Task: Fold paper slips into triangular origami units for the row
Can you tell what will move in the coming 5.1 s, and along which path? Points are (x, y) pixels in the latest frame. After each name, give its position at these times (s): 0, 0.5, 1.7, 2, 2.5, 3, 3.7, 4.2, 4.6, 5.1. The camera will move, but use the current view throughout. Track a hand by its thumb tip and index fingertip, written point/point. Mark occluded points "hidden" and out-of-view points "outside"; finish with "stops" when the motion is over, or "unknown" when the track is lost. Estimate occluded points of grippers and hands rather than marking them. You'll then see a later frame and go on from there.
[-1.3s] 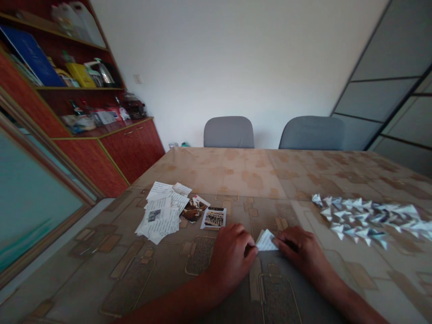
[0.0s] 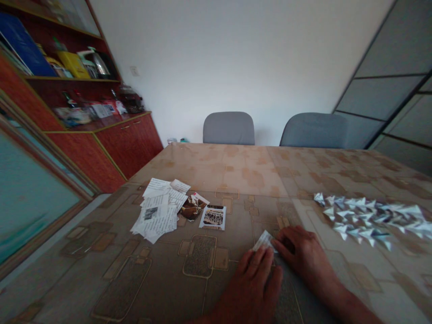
folded printed paper slip: (265, 242) (264, 242) (268, 241) (269, 242) (266, 243) (264, 243) (264, 243) (265, 242) (273, 255) (274, 254)
left hand: (276, 295)/(279, 271) (280, 302)/(282, 270) (298, 316)/(283, 258) (298, 313)/(282, 257) (265, 299)/(259, 255) (263, 296)/(257, 254) (255, 259)/(259, 245) (256, 262)/(256, 251) (266, 278)/(267, 267) (262, 271)/(267, 265)
right hand: (272, 237)/(281, 249) (273, 237)/(281, 249) (281, 242)/(283, 239) (285, 244)/(285, 238) (287, 247)/(286, 238) (269, 245)/(273, 245) (274, 252)/(266, 244) (274, 245)/(269, 234) (277, 244)/(280, 250) (277, 244)/(280, 250)

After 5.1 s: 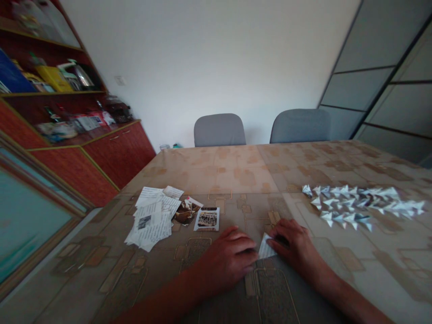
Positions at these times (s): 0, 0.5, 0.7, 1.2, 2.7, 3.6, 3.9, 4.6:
folded printed paper slip: (267, 248) (267, 247) (266, 247) (266, 249) (272, 247) (266, 242) (265, 244) (275, 258)
left hand: (255, 266)/(260, 259) (266, 297)/(268, 262) (266, 300)/(267, 261) (259, 303)/(255, 264) (266, 294)/(265, 264) (261, 252)/(255, 255) (257, 245)/(257, 252) (261, 253)/(265, 256)
right hand: (270, 238)/(273, 243) (270, 239)/(272, 243) (270, 239)/(271, 242) (270, 239)/(272, 243) (295, 241)/(284, 216) (270, 247)/(274, 256) (269, 249)/(270, 253) (275, 247)/(277, 259)

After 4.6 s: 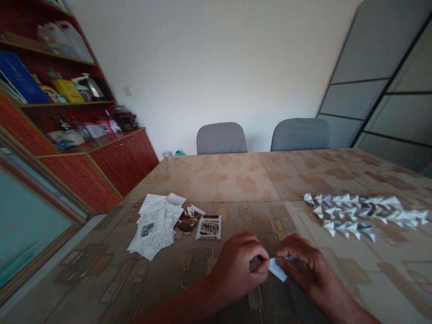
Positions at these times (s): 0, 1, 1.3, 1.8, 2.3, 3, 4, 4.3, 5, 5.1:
folded printed paper slip: (277, 268) (271, 255) (270, 258) (268, 263) (273, 251) (273, 258) (269, 257) stops
left hand: (263, 263)/(268, 266) (250, 249)/(253, 256) (250, 250)/(251, 257) (248, 250)/(253, 255) (269, 270)/(262, 269) (269, 266)/(264, 263) (260, 267)/(257, 266) (266, 287)/(265, 265) outside/(271, 274) outside/(272, 273)
right hand: (277, 257)/(279, 270) (292, 257)/(275, 239) (287, 268)/(271, 246) (282, 260)/(274, 261) (285, 255)/(272, 237) (280, 269)/(268, 263) (275, 252)/(283, 267) (275, 252)/(282, 264) stops

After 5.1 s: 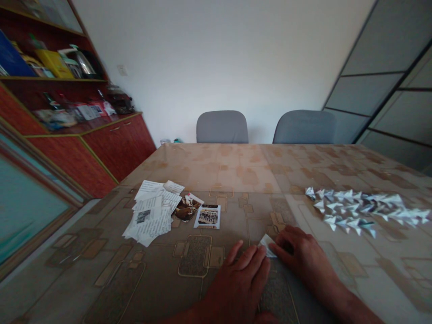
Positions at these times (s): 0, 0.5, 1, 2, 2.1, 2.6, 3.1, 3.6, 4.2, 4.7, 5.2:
folded printed paper slip: (267, 246) (266, 247) (265, 247) (269, 246) (273, 247) (271, 246) (274, 247) (269, 249) (267, 245) (271, 254) (278, 248)
left hand: outside/(270, 263) (269, 296)/(268, 273) (271, 297)/(273, 282) (293, 322)/(275, 260) (293, 322)/(275, 260) (291, 321)/(278, 259) (292, 319)/(278, 259) (267, 298)/(259, 260) (262, 253)/(257, 255) (264, 249)/(264, 257) (244, 236)/(250, 241)
right hand: (273, 243)/(281, 254) (274, 244)/(280, 253) (274, 243)/(281, 254) (284, 247)/(282, 241) (291, 241)/(290, 247) (286, 251)/(289, 255) (291, 249)/(287, 262) (287, 266)/(292, 274) (275, 258)/(275, 260) (278, 252)/(276, 262) (289, 242)/(294, 259)

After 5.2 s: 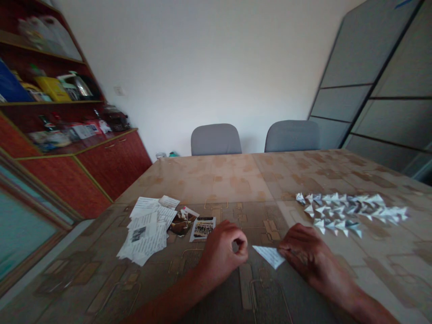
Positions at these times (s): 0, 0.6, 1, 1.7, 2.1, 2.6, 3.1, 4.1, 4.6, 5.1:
folded printed paper slip: (271, 256) (269, 266) (268, 262) (261, 262) (265, 245) (264, 248) (269, 263) (267, 262) (269, 263) (263, 261)
left hand: (239, 247)/(245, 251) (260, 262)/(263, 269) (258, 257)/(258, 265) (254, 251)/(252, 260) (259, 244)/(256, 260) (260, 251)/(260, 253) (254, 250)/(263, 257) (261, 274)/(259, 278) (264, 276)/(266, 267) (274, 310)/(274, 288)
right hand: (280, 249)/(287, 266) (272, 259)/(271, 266) (288, 249)/(285, 255) (273, 268)/(263, 256) (279, 252)/(272, 255) (279, 250)/(279, 261) (280, 259)/(273, 262) (277, 273)/(280, 279) (271, 254)/(279, 264) (274, 255)/(281, 264)

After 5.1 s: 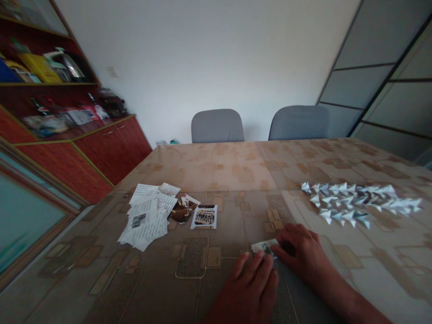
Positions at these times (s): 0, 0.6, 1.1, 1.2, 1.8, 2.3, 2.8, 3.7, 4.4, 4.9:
left hand: (275, 296)/(276, 275) (273, 297)/(275, 274) (272, 297)/(275, 276) (273, 298)/(276, 276) (277, 291)/(277, 277) (266, 287)/(266, 279) (266, 287)/(266, 280) (266, 259)/(259, 257) (267, 258)/(260, 253) (253, 248)/(259, 253)
right hand: (276, 243)/(282, 252) (275, 244)/(282, 253) (275, 244)/(281, 253) (274, 244)/(281, 253) (279, 245)/(277, 224) (282, 244)/(276, 221) (279, 249)/(271, 222) (272, 255)/(268, 254) (273, 247)/(270, 254) (275, 245)/(273, 250)

